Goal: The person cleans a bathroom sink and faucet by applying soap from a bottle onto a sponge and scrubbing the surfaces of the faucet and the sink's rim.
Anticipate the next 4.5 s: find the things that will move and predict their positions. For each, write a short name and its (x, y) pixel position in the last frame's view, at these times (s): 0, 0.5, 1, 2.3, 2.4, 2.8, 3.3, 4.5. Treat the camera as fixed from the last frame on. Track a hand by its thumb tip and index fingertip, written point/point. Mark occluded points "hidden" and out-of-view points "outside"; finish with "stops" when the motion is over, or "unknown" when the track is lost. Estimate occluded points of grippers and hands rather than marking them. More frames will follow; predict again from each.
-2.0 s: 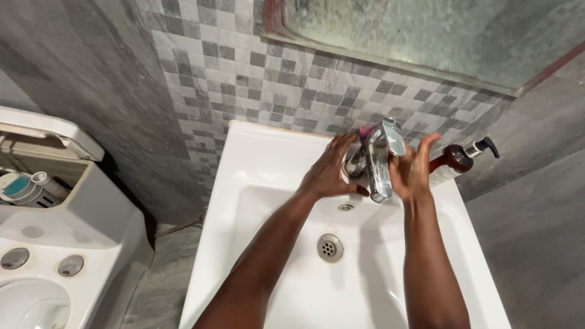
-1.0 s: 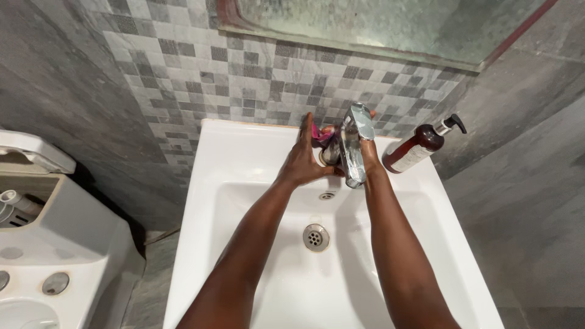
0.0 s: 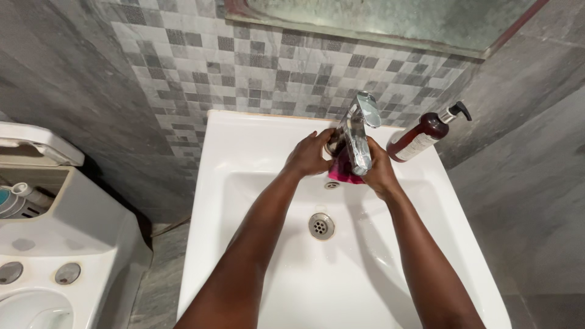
pink sponge: (344, 171) (328, 148) (324, 147) (340, 171) (345, 171) (336, 167) (320, 166) (317, 175)
left hand: (337, 163)/(334, 127) (331, 174)/(321, 156) (332, 179)/(325, 151) (332, 184)/(314, 125) (333, 185)/(316, 127) (330, 188)/(318, 128) (316, 182)/(319, 128) (316, 181)/(311, 129)
right hand: (348, 166)/(355, 138) (338, 134)/(359, 125) (335, 134)/(343, 130) (337, 151)/(349, 141) (341, 150)/(359, 136) (343, 157)/(358, 145) (323, 162)/(325, 148) (323, 168)/(324, 147)

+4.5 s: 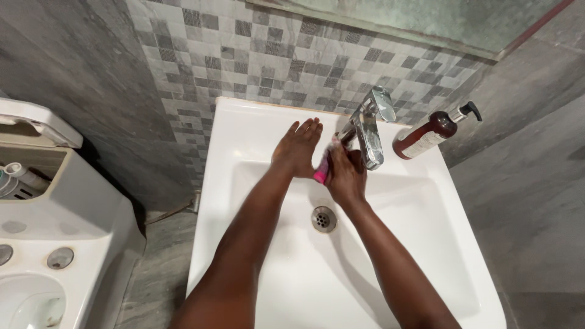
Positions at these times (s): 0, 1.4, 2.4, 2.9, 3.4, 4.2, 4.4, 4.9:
pink sponge: (324, 169) (318, 159) (347, 156) (350, 164) (366, 180) (384, 120) (346, 119) (343, 120)
left hand: (322, 175)/(320, 122) (319, 183)/(325, 128) (321, 184)/(332, 134) (322, 180)/(333, 132) (322, 180)/(332, 131) stops
right hand: (330, 162)/(332, 141) (327, 145)/(326, 135) (346, 154)/(354, 145) (350, 162)/(358, 152) (368, 155)/(362, 149) (402, 92)/(373, 100) (383, 106)/(368, 106) (380, 101)/(361, 108)

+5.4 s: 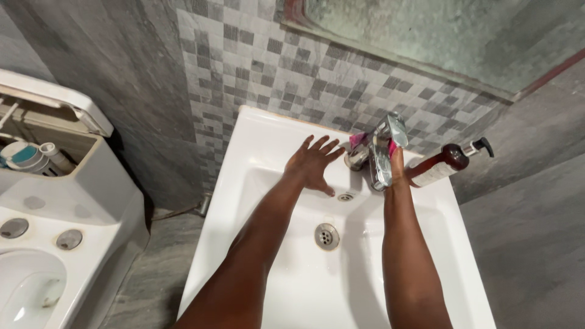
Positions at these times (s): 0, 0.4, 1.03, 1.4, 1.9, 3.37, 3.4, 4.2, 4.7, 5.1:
pink sponge: (360, 140) (406, 137) (369, 137) (360, 175) (360, 142) (386, 167) (385, 162) (388, 180) (383, 179) (384, 168)
right hand: (402, 132)/(379, 131) (413, 114)/(388, 114) (394, 140)/(383, 135) (385, 155)/(373, 149) (388, 145)/(376, 137) (394, 158)/(386, 153) (392, 154)/(386, 150) (385, 169)/(379, 163) (382, 165)/(376, 155) (381, 158)/(379, 142)

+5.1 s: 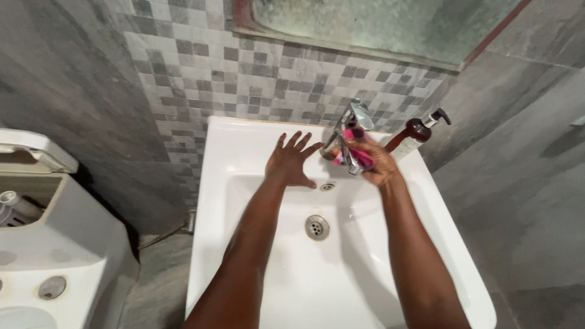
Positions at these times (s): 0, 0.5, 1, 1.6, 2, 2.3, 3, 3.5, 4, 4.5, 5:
pink sponge: (356, 151) (359, 148) (356, 144) (353, 145) (354, 146) (357, 163) (354, 155) (355, 160) (371, 172) (346, 101) (346, 108)
left hand: (312, 190)/(319, 143) (315, 191)/(323, 145) (312, 189)/(320, 142) (312, 189)/(319, 142) (313, 188)/(319, 142) (313, 186)/(319, 140) (312, 187)/(319, 141) (325, 170)/(321, 141) (322, 144)/(319, 132) (362, 152)/(356, 122) (364, 148)/(351, 111)
right hand: (352, 142)/(347, 127) (353, 136)/(350, 125) (347, 125)/(344, 123) (344, 127)/(342, 125) (347, 134)/(344, 133) (350, 153)/(347, 146) (347, 143)/(343, 141) (346, 151)/(345, 145) (356, 178)/(362, 144) (334, 86)/(343, 89) (337, 98)/(346, 87)

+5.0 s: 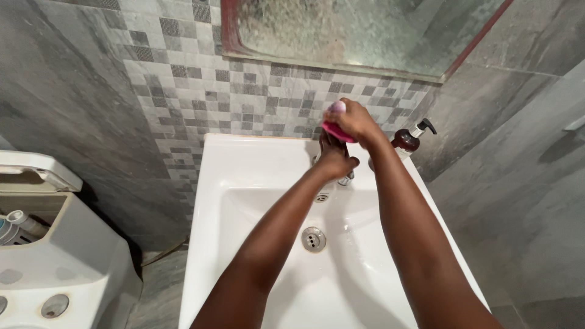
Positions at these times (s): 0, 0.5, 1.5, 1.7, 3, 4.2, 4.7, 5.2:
pink sponge: (336, 124) (342, 132) (355, 146) (343, 155) (346, 164) (334, 182) (298, 182) (275, 163)
left hand: (357, 162)/(343, 127) (355, 165)/(342, 132) (351, 156)/(315, 127) (358, 168)/(314, 132) (336, 203)/(328, 152) (290, 204)/(285, 163) (284, 194)/(282, 165) (258, 202)/(249, 151)
right hand: (327, 116)/(336, 105) (334, 129)/(337, 112) (357, 137)/(340, 130) (337, 145)/(337, 128) (341, 145)/(336, 146) (319, 194)/(348, 166) (281, 186)/(297, 183) (260, 162)/(265, 152)

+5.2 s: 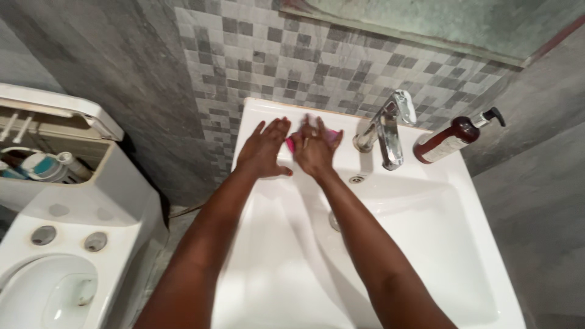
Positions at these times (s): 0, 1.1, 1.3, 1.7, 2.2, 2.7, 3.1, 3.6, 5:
pink sponge: (311, 139) (295, 132) (274, 131) (293, 131) (314, 142) (328, 133) (274, 134) (282, 119) (273, 111)
left hand: (289, 176)/(287, 122) (288, 172)/(244, 114) (286, 174)/(247, 114) (280, 174)/(259, 118) (281, 175)/(247, 117) (280, 172)/(243, 112) (280, 174)/(244, 114) (276, 176)/(243, 114) (275, 176)/(245, 112)
right hand: (297, 135)/(302, 125) (286, 131)/(292, 121) (269, 129)/(267, 122) (288, 131)/(294, 123) (306, 142)/(313, 139) (318, 133)/(323, 123) (269, 137)/(269, 124) (275, 121)/(278, 111) (263, 112)/(265, 106)

